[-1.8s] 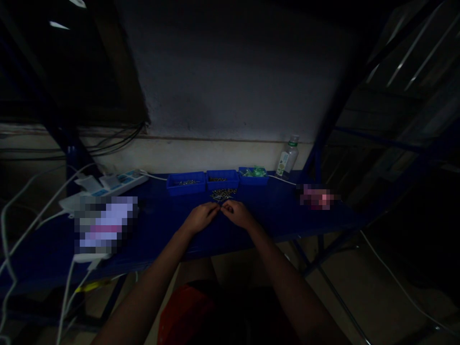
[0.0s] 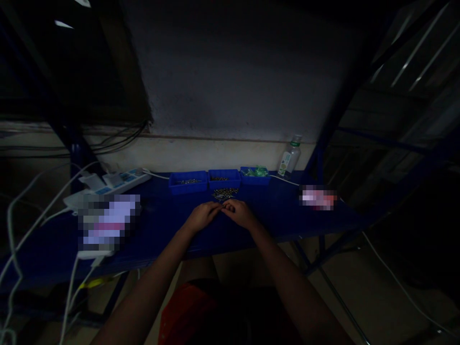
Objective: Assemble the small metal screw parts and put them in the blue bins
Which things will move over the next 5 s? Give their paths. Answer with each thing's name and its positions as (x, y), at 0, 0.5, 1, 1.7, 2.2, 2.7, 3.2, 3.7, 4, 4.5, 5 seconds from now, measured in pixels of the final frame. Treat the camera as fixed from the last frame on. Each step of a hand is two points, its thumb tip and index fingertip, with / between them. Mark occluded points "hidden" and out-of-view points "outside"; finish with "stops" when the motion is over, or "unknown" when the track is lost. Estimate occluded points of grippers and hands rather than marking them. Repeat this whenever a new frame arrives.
left hand: (220, 210)/(223, 210) (220, 210)/(223, 210) (220, 209)/(222, 210) (219, 207)/(219, 209) (220, 207)/(219, 210) (220, 207)/(220, 210) (217, 204)/(218, 205) (216, 176)/(213, 174) (214, 192)/(213, 192) (218, 206)/(219, 203) (219, 207)/(220, 205)
right hand: (223, 210)/(223, 207) (222, 209)/(223, 208) (224, 211)/(224, 212) (223, 211)/(223, 207) (224, 208)/(224, 207) (224, 209)/(223, 208) (228, 205)/(228, 201) (234, 199)/(234, 195) (235, 198)/(235, 199) (227, 203)/(226, 204) (227, 204)/(226, 205)

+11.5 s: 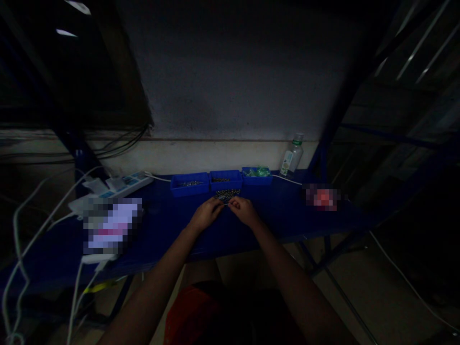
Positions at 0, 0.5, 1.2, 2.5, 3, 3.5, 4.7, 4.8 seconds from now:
left hand: (224, 207)/(225, 207) (225, 210)/(227, 209) (223, 205)/(224, 206) (224, 207)/(227, 206) (223, 204)/(224, 204) (227, 209)/(229, 207) (197, 182)/(191, 182) (199, 182)/(193, 181)
right hand: (229, 205)/(229, 204) (228, 209)/(227, 206) (230, 205)/(229, 203) (228, 205)/(227, 205) (230, 205)/(229, 205) (229, 210)/(229, 212) (234, 203)/(233, 195) (233, 202)/(232, 195)

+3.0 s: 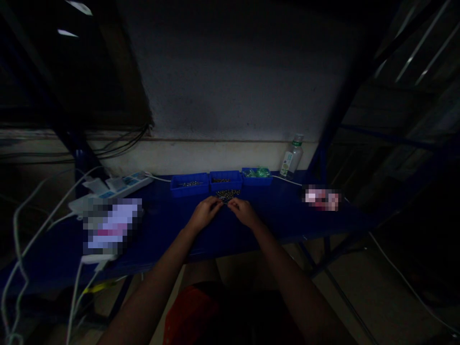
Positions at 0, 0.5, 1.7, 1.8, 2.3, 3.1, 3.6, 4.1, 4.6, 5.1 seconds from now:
left hand: (223, 205)/(224, 204) (227, 210)/(229, 208) (197, 182)/(191, 183) (198, 183)/(193, 182) (216, 205)/(215, 206) (223, 208)/(223, 205) (223, 209)/(223, 208) stops
right hand: (229, 205)/(228, 206) (229, 210)/(228, 212) (233, 203)/(233, 196) (233, 203)/(232, 195) (232, 202)/(233, 199) (229, 205)/(228, 207) stops

